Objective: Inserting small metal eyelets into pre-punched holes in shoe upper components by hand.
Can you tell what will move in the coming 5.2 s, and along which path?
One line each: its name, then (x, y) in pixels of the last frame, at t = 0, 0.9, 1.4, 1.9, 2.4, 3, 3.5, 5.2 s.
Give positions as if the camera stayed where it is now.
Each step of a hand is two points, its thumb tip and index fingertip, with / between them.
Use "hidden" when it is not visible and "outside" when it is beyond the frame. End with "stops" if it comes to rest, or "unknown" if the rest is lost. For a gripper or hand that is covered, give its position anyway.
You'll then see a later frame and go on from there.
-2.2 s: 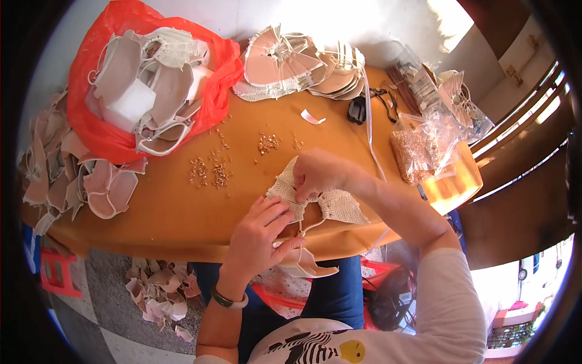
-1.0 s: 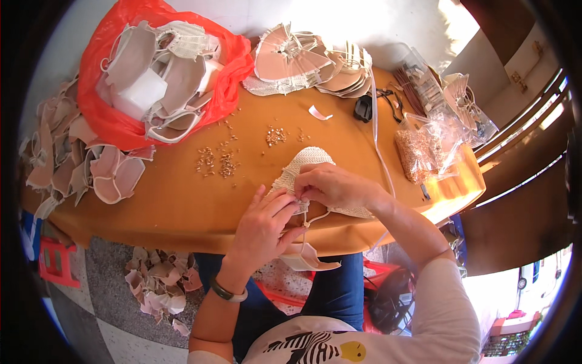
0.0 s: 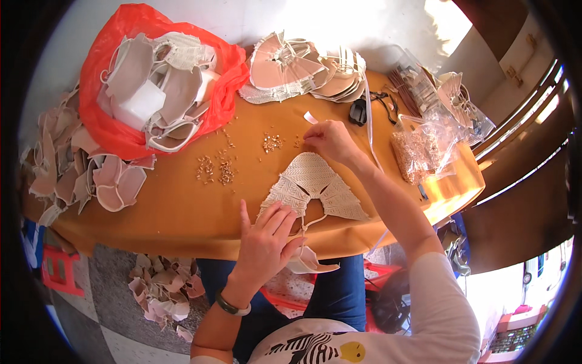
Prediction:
cream woven shoe upper with heel piece: (309, 180) (299, 179) (301, 179) (312, 203) (141, 42) (158, 50) (177, 33) (177, 33)
stack of beige shoe uppers: (340, 76) (340, 76) (340, 76) (340, 76) (340, 76) (328, 82) (332, 65) (315, 56)
long white ribbon: (371, 138) (371, 138) (371, 138) (371, 138) (367, 152) (358, 162) (364, 147) hidden
left hand: (302, 239)/(293, 216) (299, 240)/(292, 213) (303, 242)/(293, 227) (308, 231)/(299, 231) (128, 35)/(126, 28) (129, 54)/(127, 46) (276, 88)/(279, 53) (338, 87)/(345, 56)
right hand: (309, 141)/(307, 137) (299, 212)/(298, 207) (296, 211)/(296, 204) (311, 188)/(308, 182) (376, 79)/(373, 80) (356, 75)/(356, 74) (362, 45)/(361, 44) (429, 33)/(423, 25)

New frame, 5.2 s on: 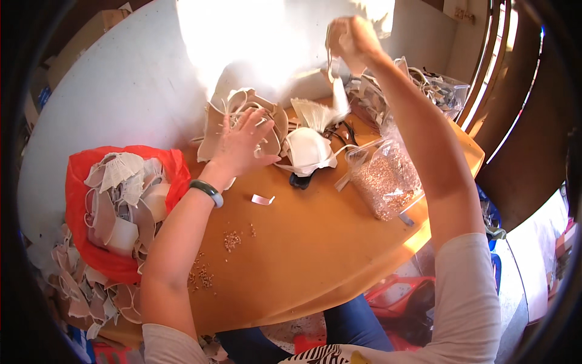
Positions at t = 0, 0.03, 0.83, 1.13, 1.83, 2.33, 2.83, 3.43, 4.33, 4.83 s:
cream woven shoe upper with heel piece: (339, 91) (334, 78) (229, 346) outside outside (214, 347) (207, 347) (217, 349) (203, 341) (222, 336)
stack of beige shoe uppers: (247, 123) (245, 121) (234, 127) stops
left hand: (272, 155)/(264, 119) (272, 155)/(266, 120) (199, 349)/(189, 336) outside/(239, 362) outside/(247, 356) (241, 350)/(243, 342) (241, 348)/(239, 342) (244, 349)/(240, 339) (231, 343)/(229, 337) (237, 336)/(234, 329)
right hand: (342, 37)/(332, 31) (344, 23)/(331, 14) (331, 318)/(298, 312) outside/(261, 343) (265, 353)/(255, 350) (220, 282)/(216, 278) (242, 349)/(238, 346) (241, 343)/(239, 340) (233, 342)/(229, 338) (232, 338)/(229, 332)

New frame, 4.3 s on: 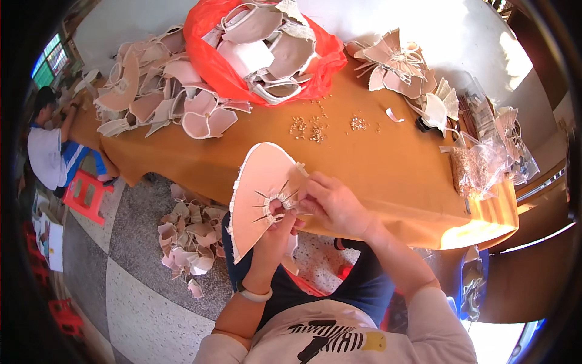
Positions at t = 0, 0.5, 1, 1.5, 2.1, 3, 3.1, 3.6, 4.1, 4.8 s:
cream woven shoe upper with heel piece: (266, 191) (286, 198) (294, 189) (293, 182) (293, 184) (285, 200) (291, 193) (301, 191) (299, 183) (300, 191)
left hand: (294, 210)/(294, 203) (299, 208)/(297, 202) (301, 205)/(292, 193) (302, 200)/(295, 186) (316, 212)/(307, 201) (297, 217)/(290, 205) (290, 209)/(287, 203) (293, 202)/(296, 202) (294, 194)/(292, 191) (309, 204)/(309, 201)
right hand: (305, 206)/(306, 200) (302, 203)/(306, 195) (334, 133)/(338, 132) (348, 132)/(353, 136) (317, 207)/(312, 202) (312, 205)/(323, 181) (323, 167)/(326, 158) (328, 138)/(327, 136) (328, 155)/(328, 152) (313, 204)/(318, 188)

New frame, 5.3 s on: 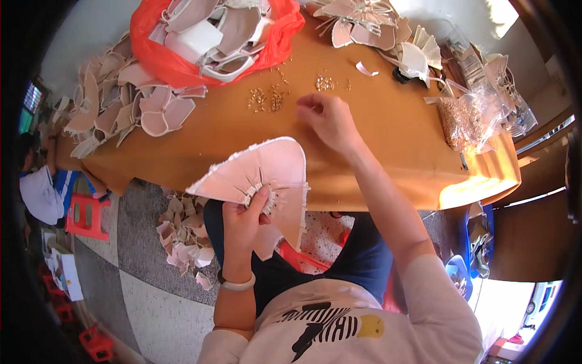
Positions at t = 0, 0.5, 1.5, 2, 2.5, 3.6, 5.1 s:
cream woven shoe upper with heel piece: (268, 177) (273, 190) (282, 192) (290, 188) (293, 190) (300, 174) (308, 175)
left hand: (265, 187)/(264, 187) (268, 199)/(266, 188) (288, 204)/(286, 194) (278, 193)/(279, 190) (283, 188)/(282, 182) (281, 175)/(283, 169) (290, 171)/(292, 163)
right hand: (297, 114)/(300, 104) (295, 97)/(297, 96) (295, 189)/(303, 164) (283, 109)/(281, 104) (296, 106)/(297, 105) (327, 111)/(322, 114) (327, 115)/(326, 111)

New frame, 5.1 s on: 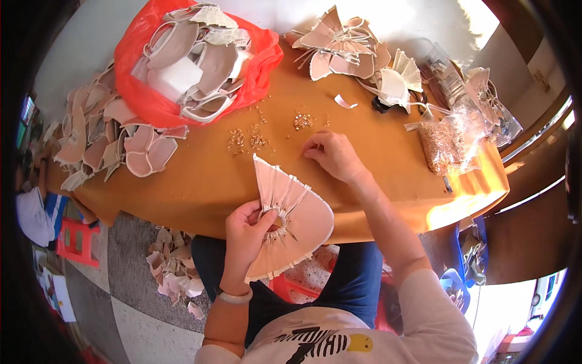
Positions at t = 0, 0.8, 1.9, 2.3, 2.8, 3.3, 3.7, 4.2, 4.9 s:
cream woven shoe upper with heel piece: (291, 214) (289, 234) (313, 200) (346, 154) (343, 151) (338, 159) stops
left hand: (273, 210)/(274, 202) (281, 220)/(281, 211) (303, 259)/(290, 227) (317, 215)/(308, 190) (320, 160)/(304, 141) (350, 183)/(357, 164) (366, 204)/(360, 171) (365, 206)/(364, 176) (365, 206)/(364, 176)
right hand: (308, 152)/(306, 148) (279, 212)/(283, 209) (309, 230)/(302, 228) (368, 173)/(356, 178) (375, 155)/(369, 163) (369, 170)/(390, 161) (337, 118)/(336, 114) (352, 145)/(351, 142) (367, 176)/(365, 171)

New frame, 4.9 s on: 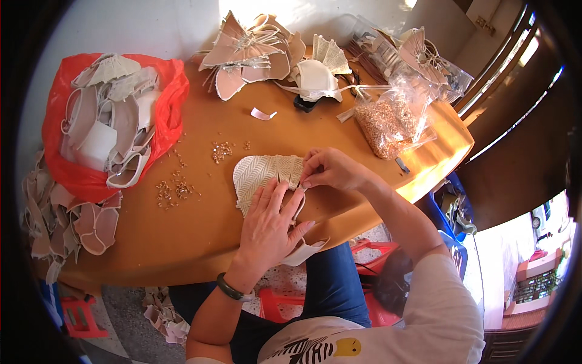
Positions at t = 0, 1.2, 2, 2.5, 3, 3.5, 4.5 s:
left hand: (311, 222)/(300, 191) (320, 226)/(300, 192) (321, 225)/(300, 192) (319, 225)/(302, 193) (321, 224)/(300, 193) (321, 225)/(300, 193) (330, 228)/(300, 192)
right hand: (306, 187)/(304, 181) (307, 186)/(304, 182) (265, 147)/(261, 144) (257, 139)/(254, 134) (299, 182)/(296, 178) (300, 180)/(296, 176) (276, 151)/(274, 148)

